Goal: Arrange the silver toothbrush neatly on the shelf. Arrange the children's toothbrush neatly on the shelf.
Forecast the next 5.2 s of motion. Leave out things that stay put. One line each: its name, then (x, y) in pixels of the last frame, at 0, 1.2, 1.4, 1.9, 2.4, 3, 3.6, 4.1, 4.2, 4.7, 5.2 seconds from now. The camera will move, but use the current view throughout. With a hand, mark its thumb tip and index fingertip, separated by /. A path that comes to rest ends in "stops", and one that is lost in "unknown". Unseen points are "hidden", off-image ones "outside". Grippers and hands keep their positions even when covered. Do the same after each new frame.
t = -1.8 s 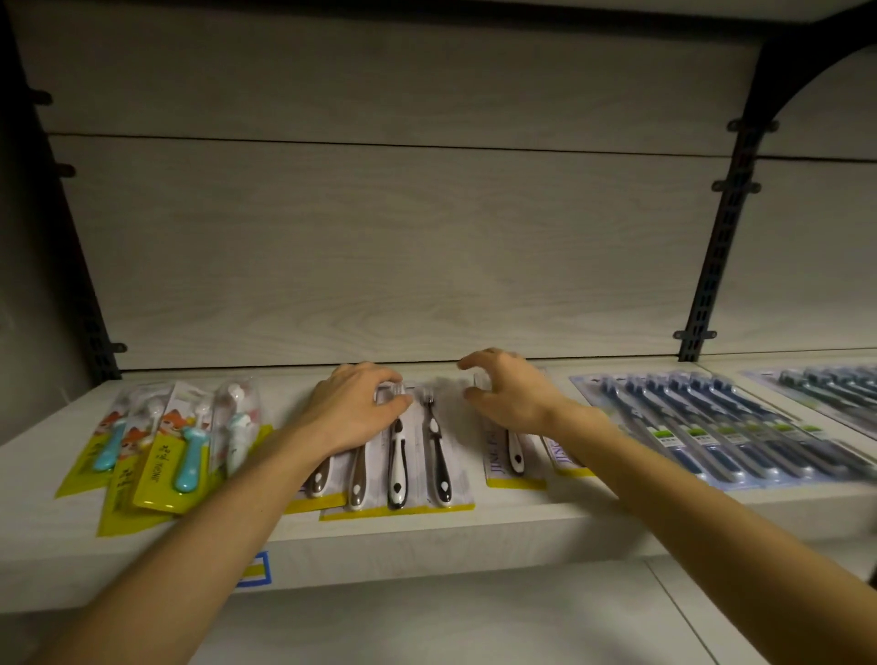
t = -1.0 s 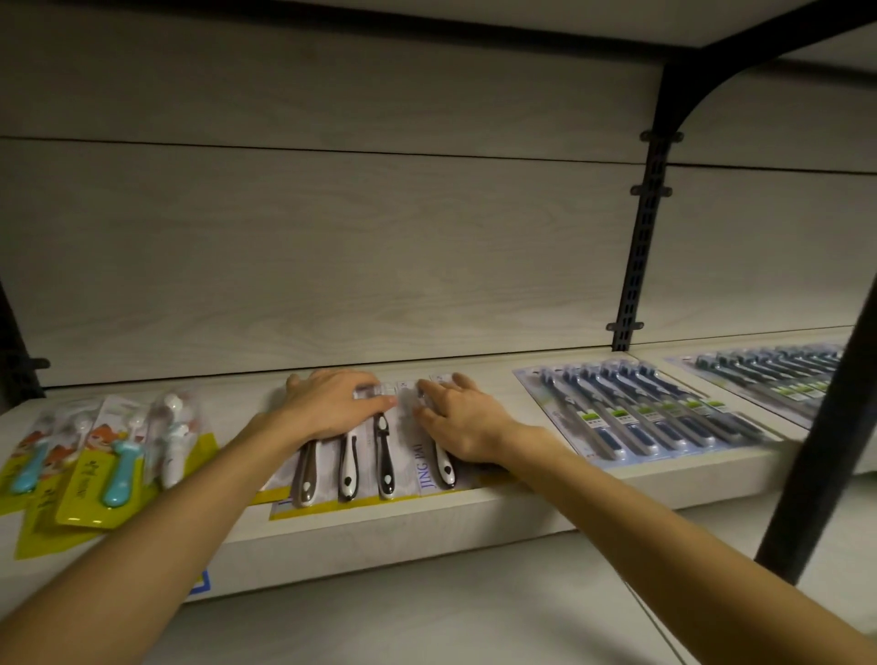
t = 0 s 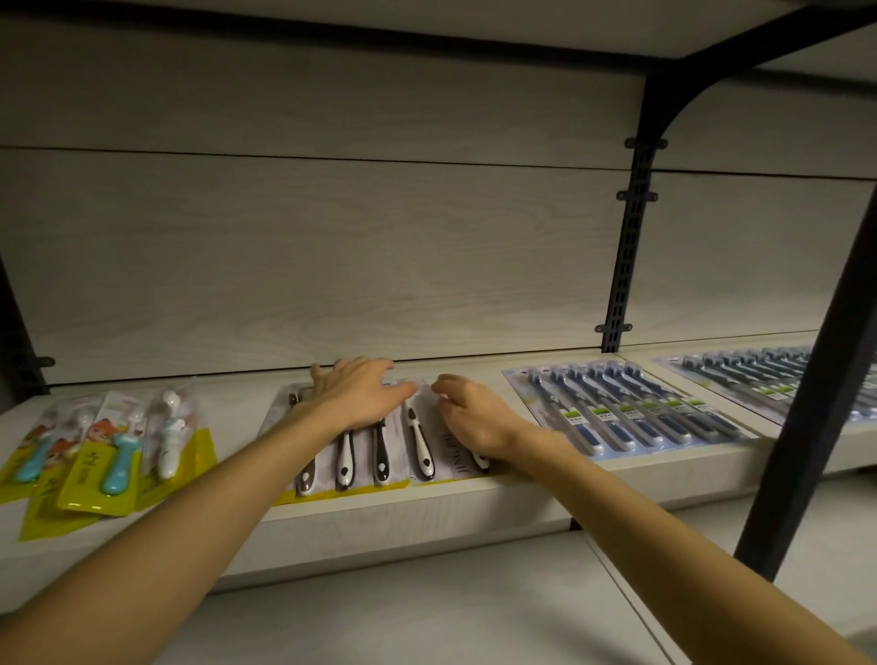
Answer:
silver-brown toothbrush pack: (281, 432) (285, 424) (294, 421) (352, 412) (355, 412) (340, 436) stops
silver-brown toothbrush pack: (307, 463) (318, 429) (328, 429) (385, 425) (387, 423) (383, 432) stops
silver-white toothbrush pack: (345, 446) (348, 442) (360, 441) (420, 434) stops
silver-black toothbrush pack: (381, 439) (381, 440) (392, 439) (451, 432) stops
silver-white toothbrush pack: (421, 436) (411, 424) (419, 423) (475, 419) stops
silver-black toothbrush pack: (473, 446) (434, 413) (443, 412) (500, 407) (503, 409) (505, 422) stops
teal children's toothbrush pack: (36, 455) (36, 455) (36, 455) (36, 455) (36, 455) (23, 453) (12, 451) (13, 446) (16, 447) hidden hidden
teal children's toothbrush pack: (110, 459) (110, 459) (110, 459) (110, 459) (110, 459) (109, 464) (84, 464) (56, 464) (50, 467) (23, 475) (23, 475)
yellow children's toothbrush pack: (52, 491) (52, 491) (52, 491) (52, 491) (52, 491) (67, 495) (77, 479) (66, 472) (65, 473) (49, 468) (105, 452)
white children's toothbrush pack: (171, 439) (171, 439) (171, 439) (171, 439) (171, 439) (171, 439) (172, 424) (144, 409) (143, 411) (165, 432) (153, 430)
left hand: (421, 379)/(392, 363) (336, 437)/(342, 407) (348, 434)/(355, 404) (428, 436)/(414, 397) (426, 430)/(411, 397) (135, 416)/(139, 398) (120, 424)/(109, 391) (75, 429)/(71, 418) (81, 435)/(78, 414) (77, 419)/(73, 399) (162, 428)/(145, 408)
right hand: (449, 404)/(441, 399) (371, 423)/(376, 406) (380, 421)/(384, 403) (442, 417)/(439, 397) (439, 414)/(439, 400) (170, 440)/(189, 418) (182, 420)/(197, 389) (169, 414)/(180, 376) (177, 418)/(185, 378) (204, 415)/(220, 391) (222, 418)/(225, 387)

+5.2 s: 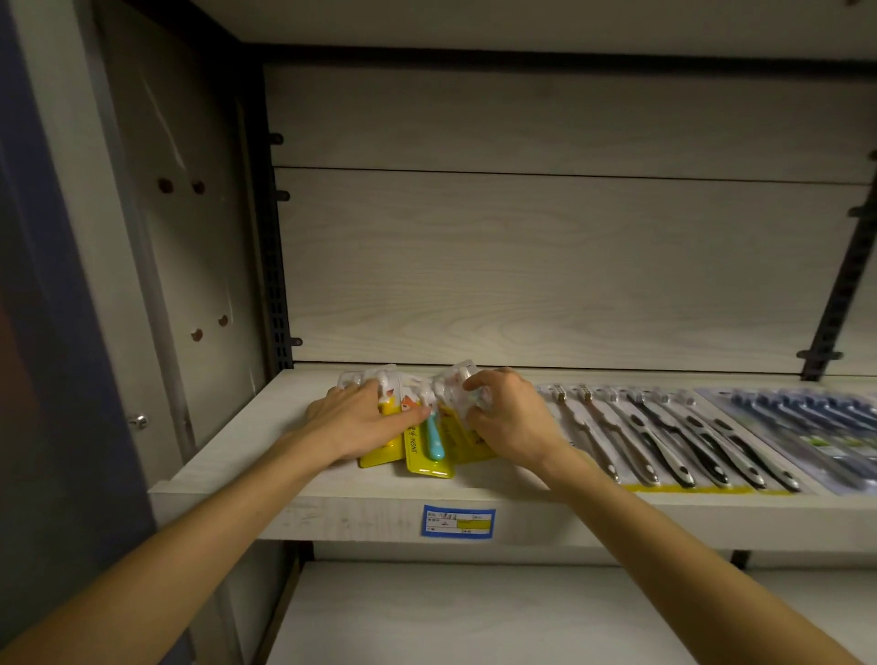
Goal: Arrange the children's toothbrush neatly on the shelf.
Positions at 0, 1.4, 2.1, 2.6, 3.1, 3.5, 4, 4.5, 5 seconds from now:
teal children's toothbrush pack: hidden (354, 411) (323, 424) (328, 415) (332, 415) hidden hidden hidden hidden
teal children's toothbrush pack: (430, 436) (427, 405) (399, 391) (368, 419) (361, 429) (364, 423) (364, 418) (345, 418) (346, 422)
yellow children's toothbrush pack: (385, 422) (390, 431) (390, 431) (390, 431) (390, 431) (393, 432) (388, 431) (355, 440) (354, 441)
yellow children's toothbrush pack: hidden hidden hidden hidden hidden (458, 417) (452, 405) (404, 416) (406, 420)
white children's toothbrush pack: (463, 409) (504, 427) stops
left hand: (432, 408)/(389, 388) (380, 410)/(380, 397) (349, 402)/(344, 399) (339, 396)/(343, 388) (353, 397)/(346, 390) (399, 415)/(390, 392) (413, 427)/(386, 412) (380, 411)/(360, 408) (369, 407)/(358, 404)
right hand: (470, 405)/(465, 378) (409, 426)/(442, 391) (387, 391)/(407, 388) (353, 421)/(389, 433) (408, 404)/(410, 390) (459, 405)/(469, 407) (461, 395)/(465, 387) (416, 400)/(427, 413) (395, 398)/(418, 389)

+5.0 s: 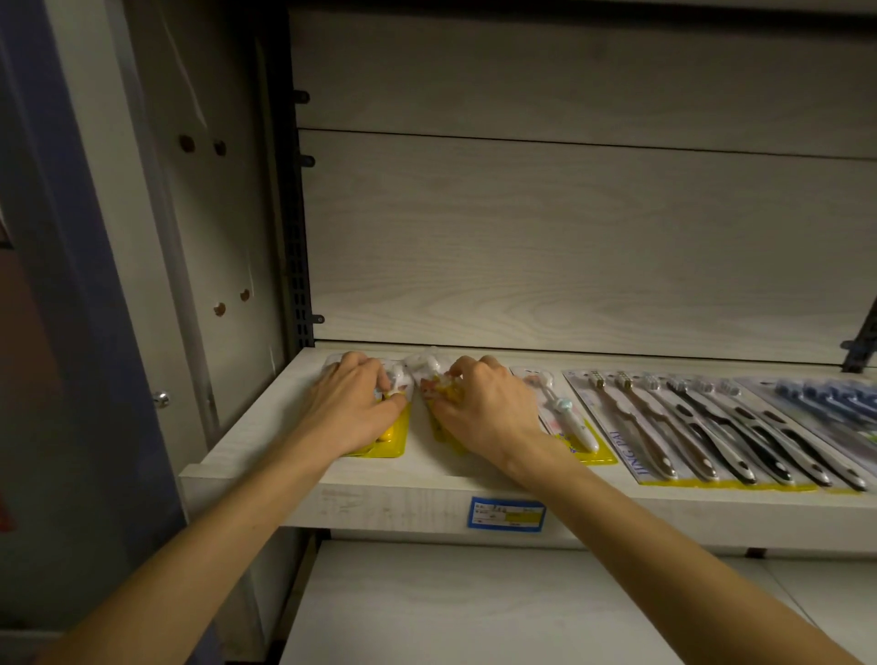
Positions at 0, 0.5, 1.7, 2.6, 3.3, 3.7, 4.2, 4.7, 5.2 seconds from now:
teal children's toothbrush pack: hidden hidden hidden (325, 398) (325, 398) (325, 398) (321, 389) (333, 402) (344, 427)
teal children's toothbrush pack: (377, 404) (374, 403) hidden hidden (356, 398) (357, 398) (347, 426) (355, 432) (364, 439)
yellow children's toothbrush pack: (441, 404) (434, 412) (438, 416) (423, 416) (423, 419) (421, 418) (418, 415) (422, 421) (433, 424)
white children's toothbrush pack: (456, 402) (456, 402) (456, 402) (456, 402) (460, 394) (459, 392) (450, 403) (456, 419) (470, 428)
white children's toothbrush pack: (570, 418) (570, 418) (570, 418) (560, 404) (524, 407) (515, 412) (496, 420) (506, 429) (517, 438)
left hand: (402, 390)/(389, 386) (396, 383)/(386, 385) (402, 389)/(384, 395) (437, 365)/(427, 356) (470, 388)/(445, 390) (463, 383)/(443, 394) (423, 375)/(416, 380) (422, 393)/(419, 376) (433, 414)/(424, 394)
right hand: (431, 381)/(453, 372) (424, 379)/(452, 381) (436, 390)/(450, 393) (532, 397)/(524, 381) (502, 394)/(497, 370) (487, 387)/(480, 359) (462, 390)/(454, 370) (445, 400)/(448, 392) (462, 419)/(460, 416)

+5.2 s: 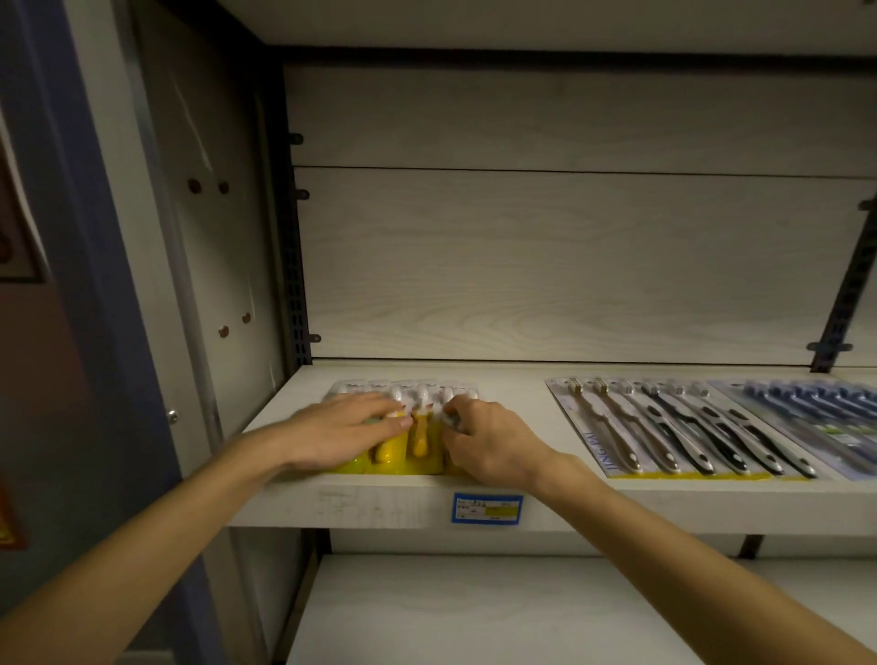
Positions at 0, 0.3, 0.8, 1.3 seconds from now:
teal children's toothbrush pack: (336, 432) (315, 445) (339, 440) hidden
white children's toothbrush pack: (452, 432) (456, 434) (465, 441) (468, 442)
white children's toothbrush pack: (485, 436) (491, 439) (500, 447) hidden
left hand: (417, 419)/(412, 404) (406, 403)/(395, 380) (423, 411)/(413, 378) (426, 417)/(416, 378)
right hand: (446, 425)/(445, 423) (434, 387)/(444, 369) (430, 407)/(443, 387) (418, 405)/(438, 382)

